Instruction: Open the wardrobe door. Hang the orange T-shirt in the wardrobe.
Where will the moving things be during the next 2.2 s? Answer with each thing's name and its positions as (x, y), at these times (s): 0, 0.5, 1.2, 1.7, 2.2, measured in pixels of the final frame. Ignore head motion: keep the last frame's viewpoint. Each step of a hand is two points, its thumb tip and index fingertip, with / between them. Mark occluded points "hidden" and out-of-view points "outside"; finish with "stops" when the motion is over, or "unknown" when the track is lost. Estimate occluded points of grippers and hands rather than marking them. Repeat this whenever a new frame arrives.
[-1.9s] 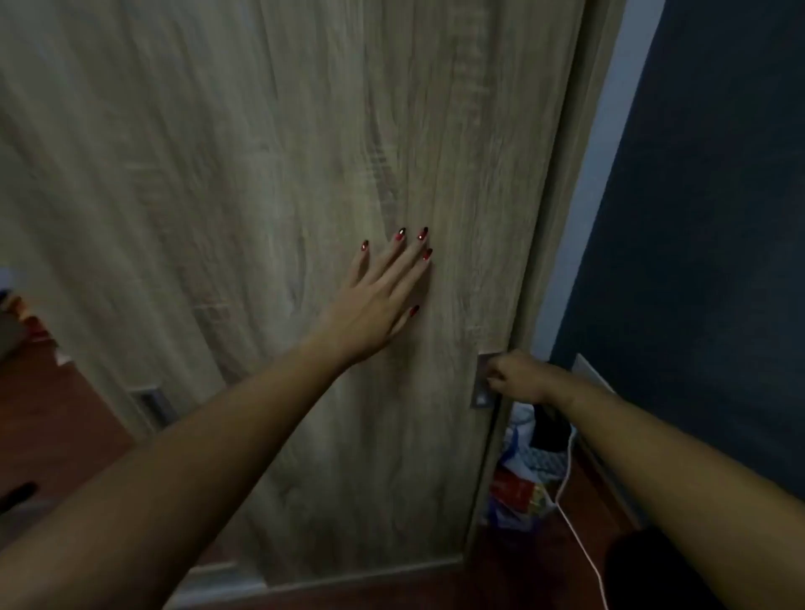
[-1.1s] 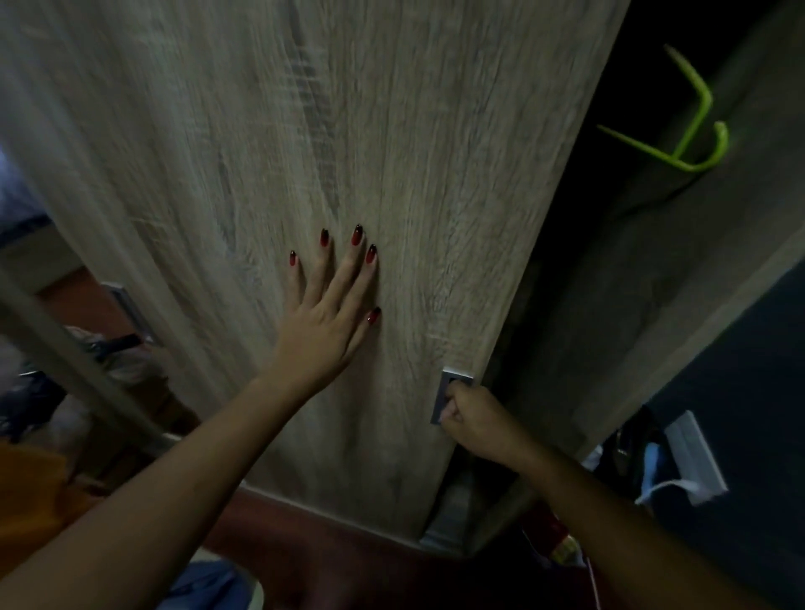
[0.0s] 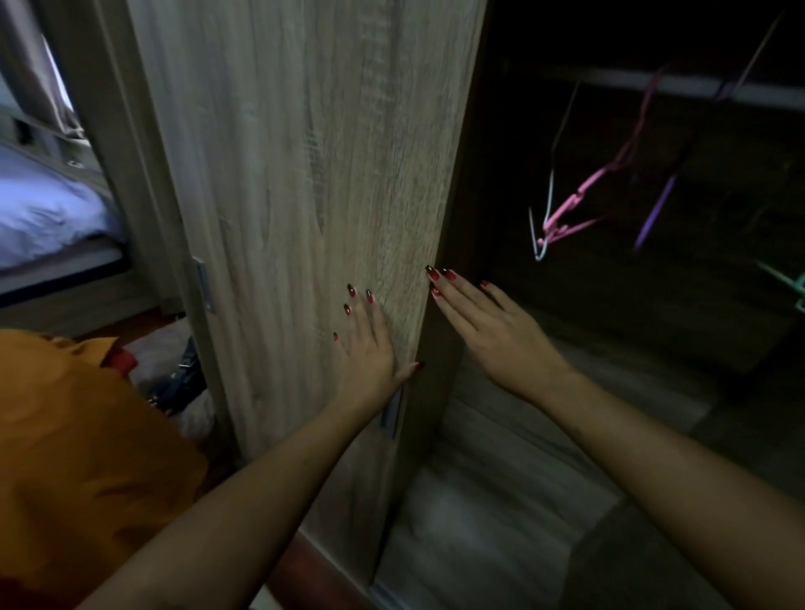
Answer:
wooden sliding wardrobe door: (314, 239) (293, 230) (285, 265) stops
orange T-shirt: (82, 453) (82, 453) (82, 453) (82, 453) outside
left hand: (423, 363)/(371, 297) (387, 345)/(337, 282) (321, 395)/(294, 363) (14, 606)/(27, 604) outside
right hand: (475, 333)/(441, 288) (427, 315)/(394, 267) (375, 368)/(364, 343) (162, 511)/(165, 514) outside

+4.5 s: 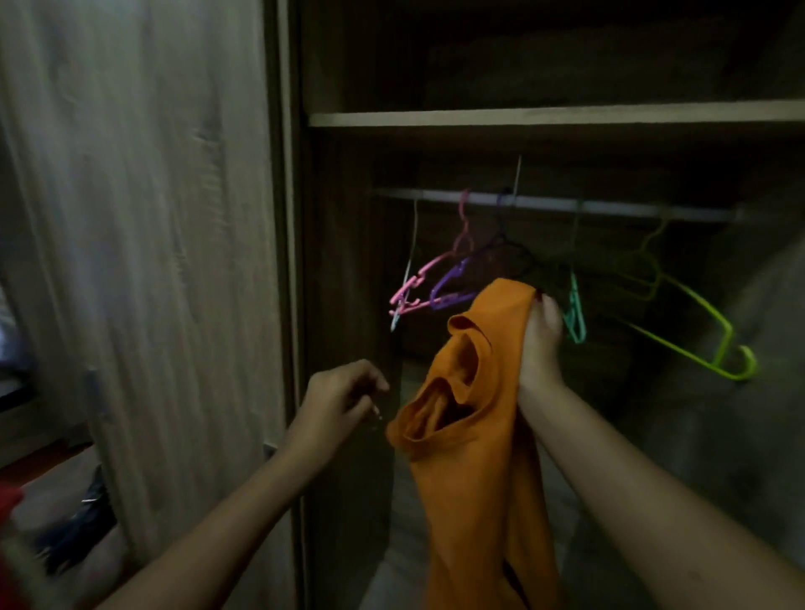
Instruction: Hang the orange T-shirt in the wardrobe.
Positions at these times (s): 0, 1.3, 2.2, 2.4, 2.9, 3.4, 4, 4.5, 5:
orange T-shirt: (484, 453) (354, 431) (399, 461) (414, 481) (420, 474) (459, 516) (482, 495) (491, 452) (522, 370)
purple plastic hanger: (472, 270) (483, 278) (532, 387) (538, 381) (464, 347) (479, 399) (462, 353) (465, 316) (525, 226)
left hand: (370, 399)/(388, 388) (378, 341)/(395, 309) (395, 357)/(420, 310) (416, 366)/(439, 321) (398, 350)/(435, 314) (385, 365)/(429, 356) (384, 360)/(393, 371) (391, 319)/(405, 322) (394, 303)/(402, 279)
right hand: (539, 295)/(526, 283) (474, 275)/(492, 277) (534, 388)/(525, 393) (552, 372)/(525, 375) (508, 344)/(470, 383) (473, 392)/(478, 430) (519, 387)/(509, 382) unknown

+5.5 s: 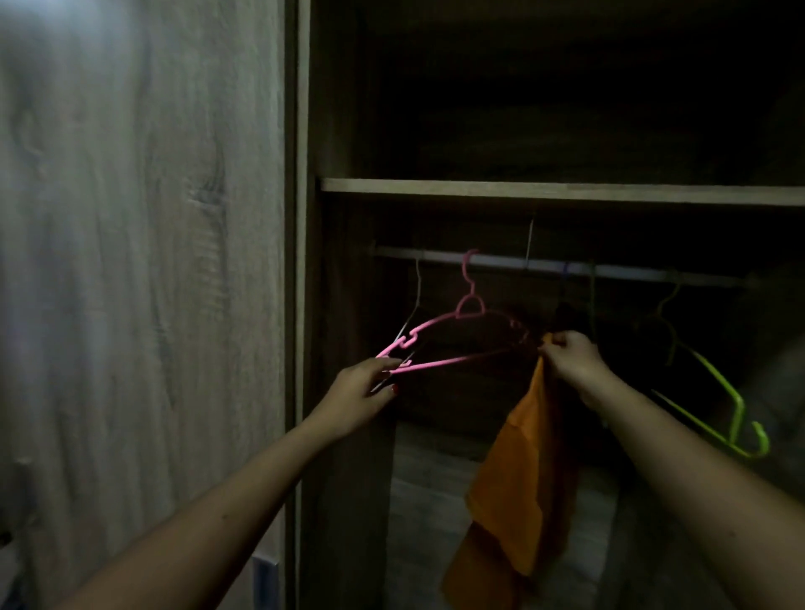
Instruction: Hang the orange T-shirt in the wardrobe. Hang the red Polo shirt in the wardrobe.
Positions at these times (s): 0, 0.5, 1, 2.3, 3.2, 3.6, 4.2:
orange T-shirt: (518, 491) (615, 530) stops
red polo shirt with white trim: hidden outside outside outside outside (211, 565) (339, 521)
pink plastic hanger: (459, 333) (446, 333) (446, 333) (446, 333) (446, 333) (449, 334) (508, 342)
left hand: (394, 387)/(401, 357) (260, 442)/(272, 423) outside outside outside (197, 429)/(234, 367) (329, 432)/(355, 385)
right hand: (543, 348)/(543, 347) (309, 407)/(293, 398) outside outside (176, 426)/(170, 403) (398, 324)/(405, 304) (505, 343)/(513, 328)

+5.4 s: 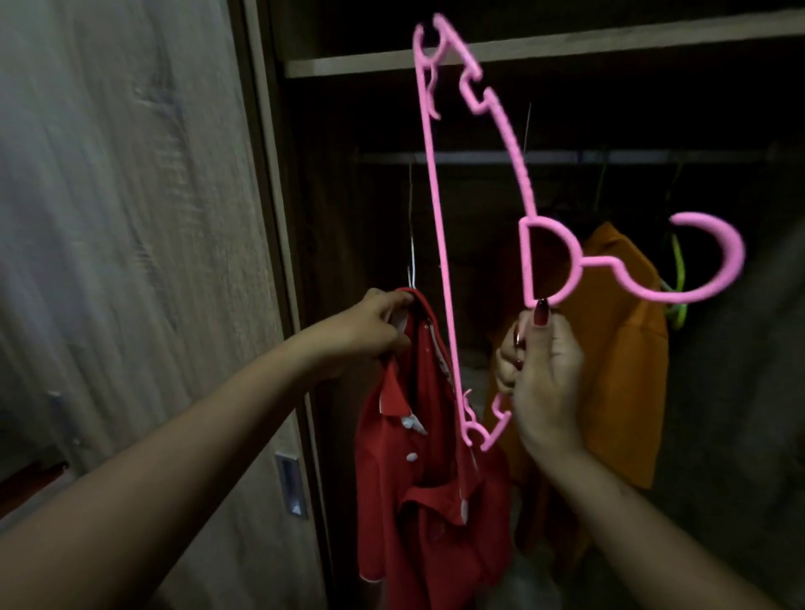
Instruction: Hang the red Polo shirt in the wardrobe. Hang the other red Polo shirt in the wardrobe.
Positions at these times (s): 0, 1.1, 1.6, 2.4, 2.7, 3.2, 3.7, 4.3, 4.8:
red polo shirt with white trim: (428, 472) (403, 492) (411, 495) (428, 492) (467, 489) (482, 455) (522, 345) (445, 374) (411, 366)
pink plastic hanger: (491, 252) (470, 377) (429, 336) (441, 398) (455, 358) (446, 333) (500, 180) (487, 211) hidden
white wire hanger: (411, 258) (411, 258) (411, 258) (411, 258) (411, 258) (411, 258) (401, 237) (375, 245) (306, 299)
left hand: (404, 344)/(417, 301) (345, 363)/(392, 354) (361, 339)/(420, 318) (351, 372)/(392, 356) (374, 347)/(383, 343) (376, 322)/(372, 340) (379, 279)/(386, 255) (341, 291)/(349, 266) outside/(12, 374)
right hand: (540, 306)/(515, 337) (505, 423)/(498, 431) (483, 350)/(462, 363) (445, 397)/(447, 408) (456, 348)/(443, 349) (556, 363)/(553, 374) (528, 210)/(507, 223) (468, 244)/(470, 243) (96, 350)/(95, 358)

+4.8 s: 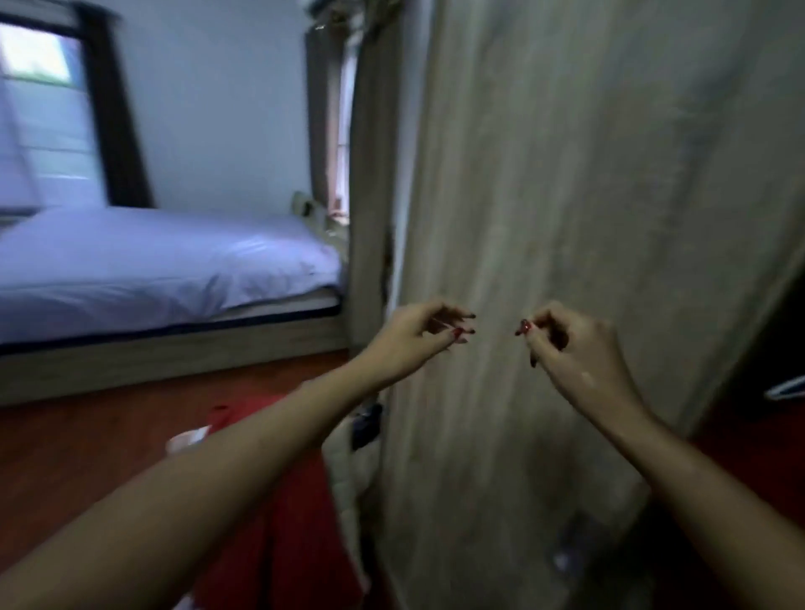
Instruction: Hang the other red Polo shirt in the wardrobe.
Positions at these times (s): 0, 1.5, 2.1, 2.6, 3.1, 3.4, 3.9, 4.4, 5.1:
red polo shirt with yellow trim: (283, 528) (246, 470) (287, 465) (534, 506) (670, 536) (692, 542) (771, 606) outside outside
white wire hanger: (786, 389) (786, 389) (786, 389) (786, 389) outside outside outside outside outside
left hand: (427, 336)/(438, 321) (194, 399)/(202, 391) (236, 486)/(267, 462) (448, 384)/(472, 366) (657, 403)/(699, 358) (665, 413)/(714, 378) (745, 436)/(790, 401) outside (727, 452)/outside
right hand: (505, 332)/(502, 339) (290, 373)/(305, 370) (309, 341)/(306, 339) (710, 407)/(739, 403) (791, 370)/(799, 348) outside outside outside outside

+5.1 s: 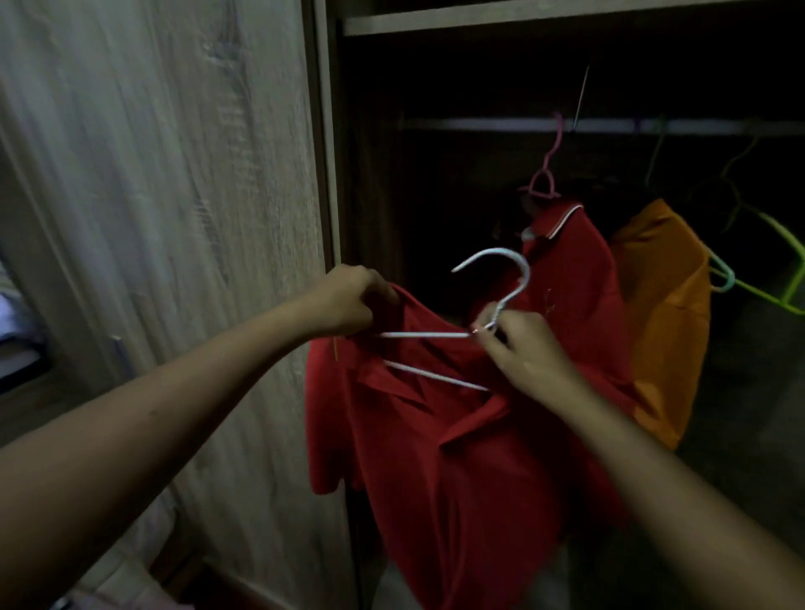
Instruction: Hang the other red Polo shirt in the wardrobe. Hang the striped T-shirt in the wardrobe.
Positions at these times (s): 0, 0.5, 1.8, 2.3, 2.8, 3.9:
red polo shirt with yellow trim: (447, 459) (458, 469) (410, 439) (552, 391) (532, 326) hidden
white wire hanger: (465, 352) (465, 347) (435, 306) (518, 235) (514, 160) hidden
left hand: (355, 311)/(398, 297) (387, 335)/(371, 345) (317, 299)/(328, 289) (408, 228)/(414, 231) (376, 210)/(388, 205) outside
right hand: (475, 330)/(476, 341) (462, 299)/(459, 316) (540, 317)/(531, 312) unknown

